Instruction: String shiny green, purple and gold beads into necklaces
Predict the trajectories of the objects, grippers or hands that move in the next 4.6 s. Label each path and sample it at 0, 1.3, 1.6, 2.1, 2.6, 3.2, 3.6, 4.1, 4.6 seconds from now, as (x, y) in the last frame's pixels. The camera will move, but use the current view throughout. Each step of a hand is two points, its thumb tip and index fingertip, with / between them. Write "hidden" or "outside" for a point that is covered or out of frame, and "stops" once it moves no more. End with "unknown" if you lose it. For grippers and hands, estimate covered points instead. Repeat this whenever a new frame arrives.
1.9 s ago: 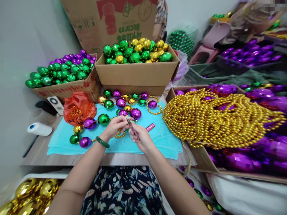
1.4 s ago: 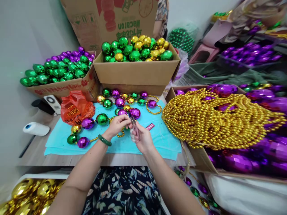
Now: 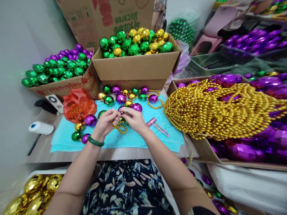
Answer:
left hand: (117, 113)/(116, 115) (116, 131)/(116, 134) (112, 134)/(115, 135) (114, 136)/(119, 134) (113, 126)/(116, 129) (115, 132)/(118, 132) (117, 134)/(111, 138) (112, 132)/(114, 135) (114, 132)/(118, 132)
right hand: (123, 114)/(119, 114) (117, 133)/(119, 133) (118, 130)/(118, 130) (116, 137)/(118, 136) (120, 135)/(116, 135) (116, 134)/(117, 134) (117, 131)/(117, 132) (118, 127)/(117, 129) (115, 133)/(118, 133)

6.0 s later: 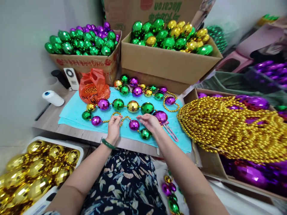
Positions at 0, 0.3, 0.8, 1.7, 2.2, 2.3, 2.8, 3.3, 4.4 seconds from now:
left hand: (120, 117)/(120, 119) (124, 114)/(121, 116) (127, 120)/(124, 123) (121, 120)/(121, 123) (94, 122)/(98, 116) (88, 116)/(94, 114) (106, 118)/(107, 114) (91, 113)/(95, 112) (129, 134)/(129, 127)
right hand: (140, 116)/(145, 116) (140, 111)/(142, 113) (131, 116)/(135, 117) (128, 127)/(126, 125) (132, 129)/(133, 133) (133, 129)/(133, 133) (135, 131)/(135, 136) (137, 130)/(138, 134) (129, 134)/(128, 137)

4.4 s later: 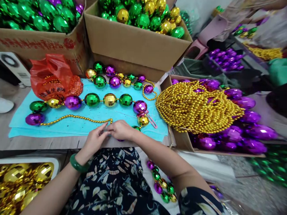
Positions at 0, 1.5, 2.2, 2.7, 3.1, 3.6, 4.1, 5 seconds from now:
left hand: (109, 131)/(109, 123) (102, 131)/(102, 134) (95, 123)/(94, 127) (96, 126)/(93, 132) (104, 129)/(103, 131) (105, 132)/(104, 136) (92, 122)/(93, 128) (105, 128)/(101, 130)
right hand: (110, 132)/(109, 135) (105, 130)/(103, 128) (106, 129)/(107, 132) (109, 130)/(109, 134) (108, 128)/(109, 131) (108, 127)/(108, 130) (110, 128)/(111, 131) (110, 125)/(110, 128)

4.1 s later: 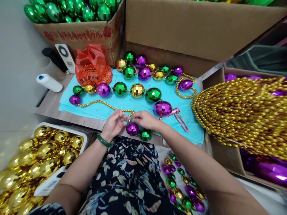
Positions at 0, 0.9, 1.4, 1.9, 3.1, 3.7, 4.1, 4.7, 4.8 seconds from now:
left hand: (120, 110)/(119, 116) (130, 119)/(126, 120) (133, 123)/(129, 126) (132, 123)/(128, 124) (131, 121)/(131, 123) (128, 118)/(128, 120) (129, 121)/(129, 124) (127, 122)/(127, 125) (125, 122)/(125, 124)
right hand: (134, 120)/(135, 123) (135, 117)/(134, 120) (135, 120)/(135, 123) (134, 121)/(134, 122) (130, 125)/(124, 123) (136, 111)/(139, 111) (131, 114)/(135, 113) (131, 112)/(135, 113) (132, 111)/(135, 113)

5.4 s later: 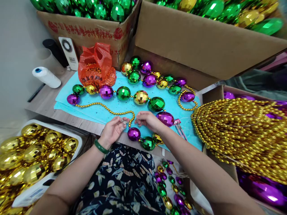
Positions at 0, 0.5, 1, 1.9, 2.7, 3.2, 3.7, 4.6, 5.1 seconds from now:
left hand: (121, 118)/(119, 121) (133, 117)/(128, 122) (133, 116)/(133, 116) (130, 111)/(129, 113) (132, 111)/(131, 112) (135, 112)/(134, 115) (134, 110)/(133, 112) (132, 113)/(133, 112) (128, 114)/(128, 115)
right hand: (135, 117)/(139, 118) (133, 114)/(137, 114) (136, 112)/(138, 108) (139, 111)/(140, 112) (141, 109)/(142, 107) (130, 107)/(128, 105) (135, 111)/(134, 112) (131, 115)/(130, 114) (146, 119)/(145, 120)

